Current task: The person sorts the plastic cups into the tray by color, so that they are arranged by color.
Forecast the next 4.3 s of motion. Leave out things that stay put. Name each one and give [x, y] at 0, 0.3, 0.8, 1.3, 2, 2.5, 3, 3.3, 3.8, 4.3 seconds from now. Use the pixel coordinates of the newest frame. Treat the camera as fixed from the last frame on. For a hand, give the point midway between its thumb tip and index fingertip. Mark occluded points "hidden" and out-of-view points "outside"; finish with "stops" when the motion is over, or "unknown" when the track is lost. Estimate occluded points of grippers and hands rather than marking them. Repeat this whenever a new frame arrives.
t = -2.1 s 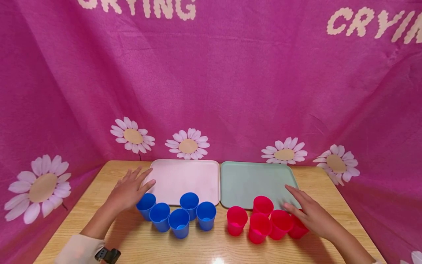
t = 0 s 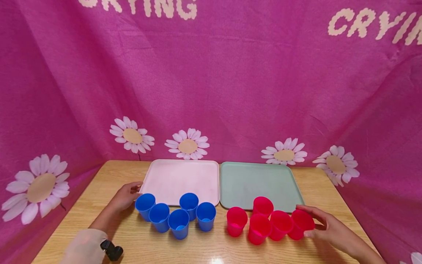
red plastic cup: [301, 224] [301, 224] [301, 221] [298, 211] [288, 194] [276, 188] [260, 183] [250, 179] [235, 174] [222, 172]
right hand: [298, 213] [297, 214] [298, 211] [296, 201] [287, 185] [276, 178] [260, 175] [252, 170] [236, 165] [223, 163]

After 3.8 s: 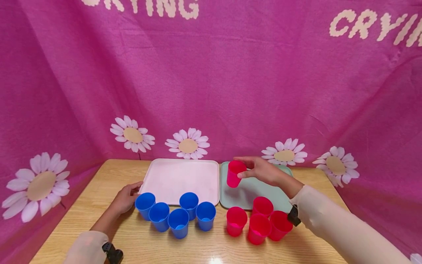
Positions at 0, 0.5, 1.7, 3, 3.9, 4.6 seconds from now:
red plastic cup: [235, 174] [222, 172] [192, 167] [182, 167] stops
right hand: [237, 165] [223, 163] [194, 159] [184, 158] [197, 157] [207, 159]

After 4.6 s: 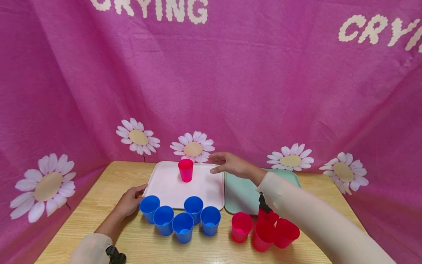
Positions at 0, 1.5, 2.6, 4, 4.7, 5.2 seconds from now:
red plastic cup: [267, 216] [267, 216] [267, 216] [265, 207] [248, 189] [238, 178]
right hand: [212, 162] [255, 178] [266, 206] [262, 197] [246, 180] [237, 169]

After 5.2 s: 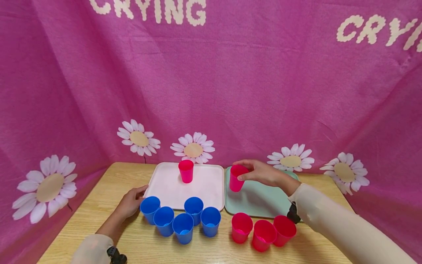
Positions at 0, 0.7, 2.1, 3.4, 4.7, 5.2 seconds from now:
red plastic cup: [237, 178] [222, 169] [214, 171] stops
right hand: [237, 170] [222, 161] [215, 162] [246, 166] [271, 191] [277, 206]

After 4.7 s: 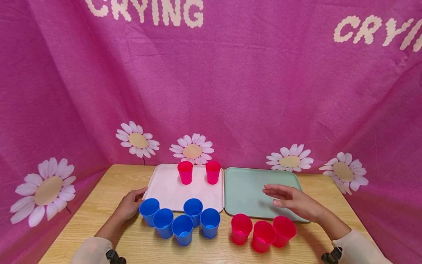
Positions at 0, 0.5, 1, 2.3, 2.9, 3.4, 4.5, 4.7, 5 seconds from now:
red plastic cup: [284, 231] [284, 231] [282, 230] [283, 228] [276, 214] [265, 203] [235, 191] [230, 191] [221, 191]
right hand: [270, 192] [276, 207] [278, 216] [281, 217] [275, 204] [265, 193] [235, 182] [229, 182] [221, 182]

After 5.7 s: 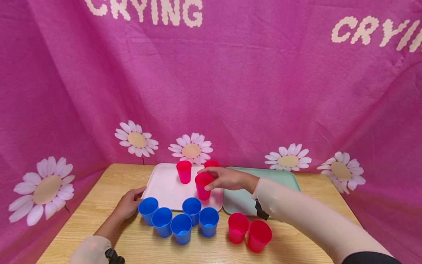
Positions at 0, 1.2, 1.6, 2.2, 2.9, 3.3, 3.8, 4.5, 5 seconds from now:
red plastic cup: [204, 186] [184, 191] stops
right hand: [204, 179] [186, 186] [190, 184] [203, 180] [223, 185] [237, 187] [252, 201] [260, 220] [260, 225]

